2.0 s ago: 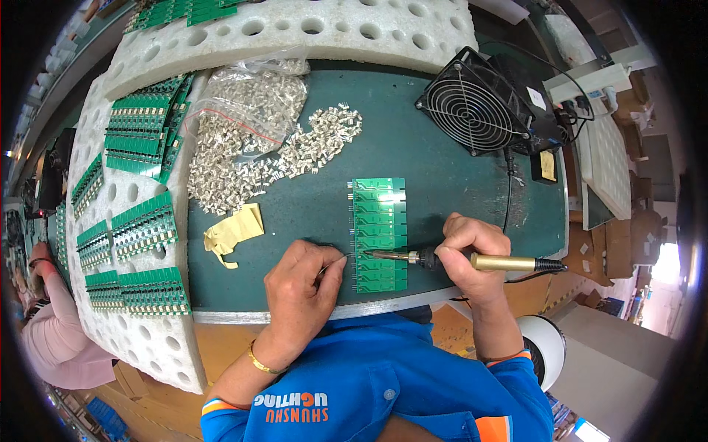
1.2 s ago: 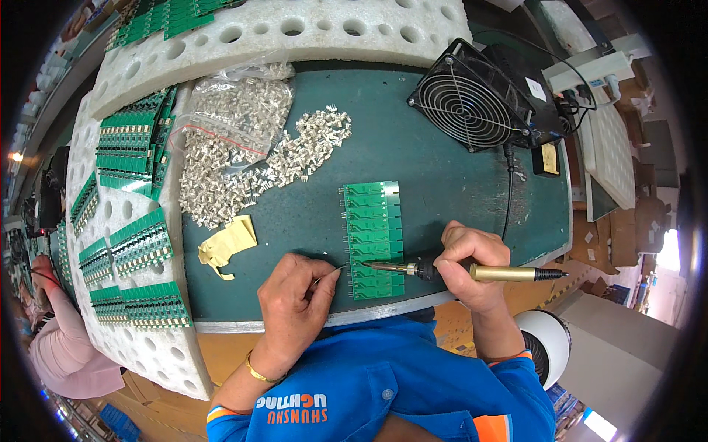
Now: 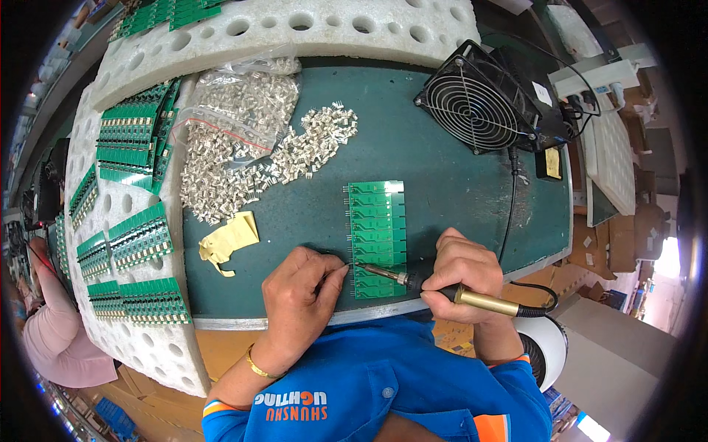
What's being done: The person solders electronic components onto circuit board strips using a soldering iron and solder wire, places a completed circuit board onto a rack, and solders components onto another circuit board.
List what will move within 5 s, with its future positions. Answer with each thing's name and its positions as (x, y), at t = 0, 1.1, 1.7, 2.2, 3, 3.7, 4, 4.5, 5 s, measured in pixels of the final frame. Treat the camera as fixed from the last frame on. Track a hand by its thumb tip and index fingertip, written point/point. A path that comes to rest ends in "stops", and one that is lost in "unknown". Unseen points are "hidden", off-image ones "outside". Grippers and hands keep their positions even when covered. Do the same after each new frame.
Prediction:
soldering iron with gold and black handle: (445, 292) (443, 293) (444, 292) (444, 292) (461, 286) (451, 274) stops
right hand: (419, 290)/(431, 287) (418, 295)/(431, 288) (420, 293)/(432, 289) (420, 291)/(432, 288) (433, 288)/(438, 275) (424, 270)/(427, 265) (424, 267)/(427, 263) (424, 272)/(429, 265) (424, 274)/(429, 262)

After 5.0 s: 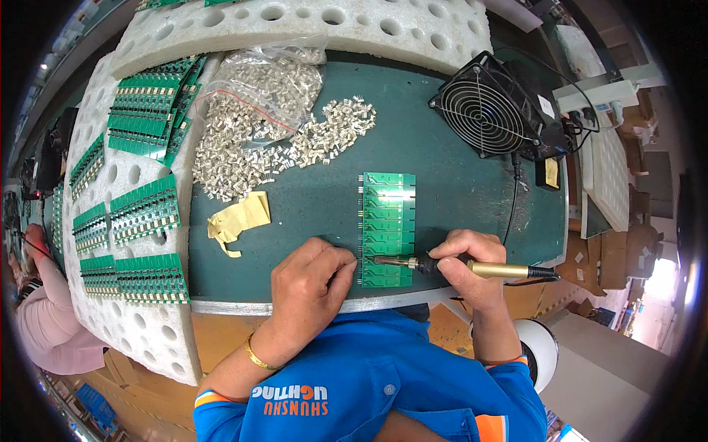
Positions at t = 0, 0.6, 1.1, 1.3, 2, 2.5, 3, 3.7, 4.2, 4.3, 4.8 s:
soldering iron with gold and black handle: (458, 267) (464, 274) (451, 290) (450, 293) (451, 291) (461, 291) (462, 282) (458, 278) (458, 279) (457, 279) (464, 282)
thin solder wire: (357, 259) (352, 266) (356, 262) (355, 263) (359, 262) (341, 259) (348, 270) (357, 269) stops
left hand: (348, 263)/(347, 261) (343, 268)/(341, 269) (347, 267)/(345, 267) (347, 267)/(346, 266) (349, 266)/(350, 263) (338, 262)/(333, 261) (338, 273)/(338, 271) (348, 274)/(348, 272) stops
right hand: (431, 264)/(436, 255) (446, 270)/(447, 261) (424, 295)/(433, 284) (423, 297)/(431, 287) (423, 295)/(430, 286) (435, 297)/(442, 285) (440, 280)/(444, 270) (435, 277)/(437, 266) (434, 282)/(438, 267) (433, 282)/(437, 267) (443, 284)/(447, 269)

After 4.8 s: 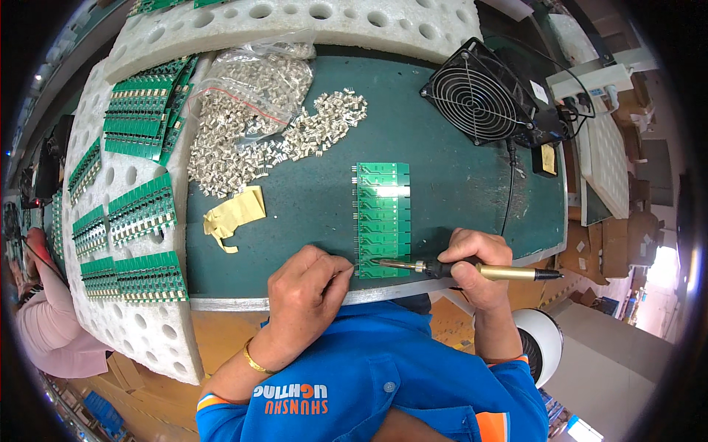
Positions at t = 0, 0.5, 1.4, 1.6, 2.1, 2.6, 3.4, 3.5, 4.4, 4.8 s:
soldering iron with gold and black handle: (462, 271) (453, 291) (447, 291) (447, 290) (448, 285) (449, 284) (469, 282) (469, 281) (456, 276) (454, 276)
thin solder wire: (354, 265) (351, 265) (355, 263) (356, 264) (356, 263) (356, 264) (322, 257) (324, 261) (352, 271) (353, 271)
left hand: (344, 269)/(344, 268) (345, 267)/(342, 266) (348, 267)/(347, 264) (347, 268)/(347, 264) (347, 267)/(348, 262) (348, 268)/(349, 262) (321, 263)/(311, 264) (322, 264)/(313, 266) (343, 274)/(341, 271) (344, 275)/(344, 272)
right hand: (441, 273)/(444, 258) (425, 299)/(435, 286) (419, 301)/(427, 286) (420, 301)/(428, 286) (421, 297)/(430, 283) (422, 297)/(431, 283) (447, 297)/(452, 277) (457, 299)/(451, 275) (425, 280)/(432, 271) (424, 281)/(432, 270)

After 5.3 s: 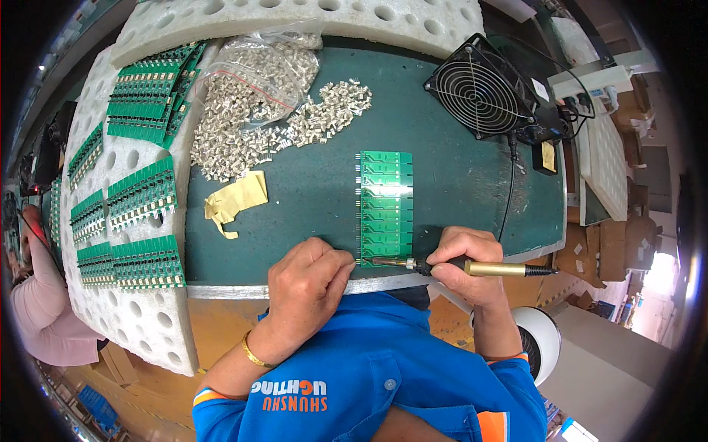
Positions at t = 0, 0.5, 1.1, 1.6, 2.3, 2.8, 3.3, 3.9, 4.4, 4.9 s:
soldering iron with gold and black handle: (456, 267) (455, 269) (456, 272) (459, 275) (451, 290) stops
right hand: (427, 271)/(434, 260) (426, 274)/(434, 261) (432, 296)/(433, 263) (432, 289)/(438, 267) (423, 299)/(431, 290) (421, 299)/(429, 292) (422, 299)/(429, 290) stops

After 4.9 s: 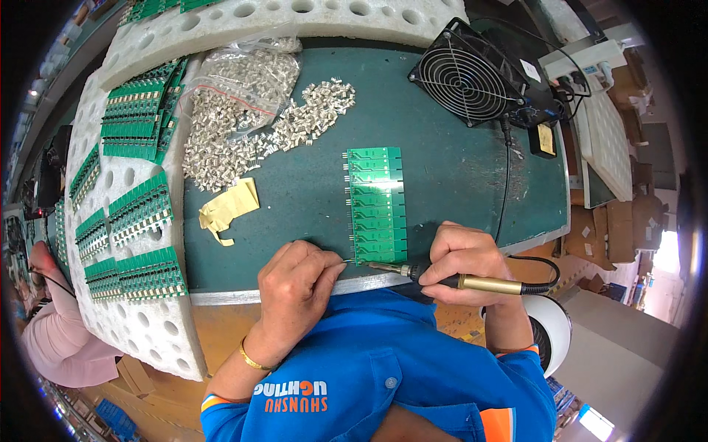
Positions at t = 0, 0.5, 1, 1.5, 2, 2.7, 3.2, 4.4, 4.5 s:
soldering iron with gold and black handle: (448, 280) (465, 263) (445, 255) (411, 251) (422, 249) (404, 200) (382, 169) (393, 167) (396, 161)
thin solder wire: (346, 262) (331, 259) (317, 273) hidden hidden hidden hidden hidden hidden
green circuit board strip: (376, 204) (376, 204) (376, 204) (376, 204) (377, 206) (325, 149) (303, 122) stops
left hand: (338, 266)/(335, 263) (328, 263)/(321, 264) (325, 260)/(313, 262) (326, 246)/(331, 238) (342, 230)/(349, 221) (304, 202)/(316, 181) (285, 173)/(293, 153) (283, 165)/(295, 153) (283, 164)/(295, 151)
right hand: (421, 292)/(427, 281) (446, 290)/(454, 260) (418, 276)/(421, 253) (390, 275)/(397, 251) (393, 263)/(405, 251) (368, 217)/(388, 203) (354, 188)/(366, 167) (366, 186)/(369, 163) (366, 188)/(371, 161)

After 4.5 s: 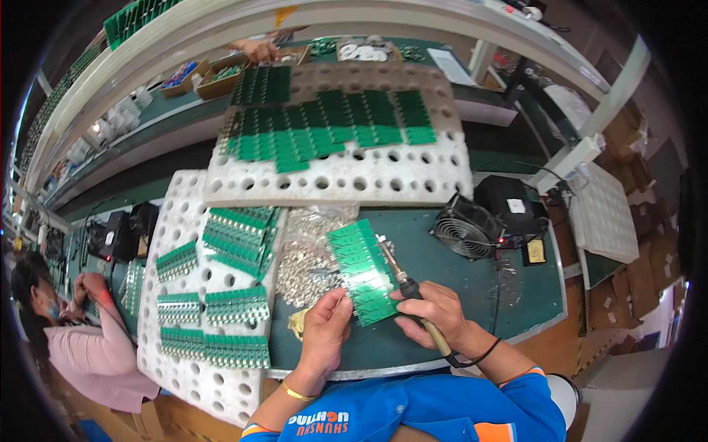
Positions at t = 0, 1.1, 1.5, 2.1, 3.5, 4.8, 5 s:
soldering iron with gold and black handle: (415, 299) (467, 114) (465, 131) (487, 257) (278, 348) (423, 348) (457, 337)
thin solder wire: hidden hidden hidden (232, 403) (217, 394) (210, 394) (209, 395)
green circuit board strip: (363, 272) (432, 107) (418, 121) stops
green circuit board strip: (237, 351) (237, 351) (237, 351) (237, 351) (238, 351) (315, 354) (359, 356)
left hand: (350, 297)/(356, 288) (226, 341)/(247, 338) (183, 365)/(200, 362) (165, 362)/(170, 358) (164, 339)/(162, 343) (155, 358)/(149, 350) (148, 361)/(144, 355)
right hand: (399, 313)/(401, 303) (461, 118)/(461, 103) (460, 132)/(458, 119) (471, 259)/(465, 248) (284, 352)/(271, 357) (395, 362)/(382, 351) (430, 346)/(427, 345)

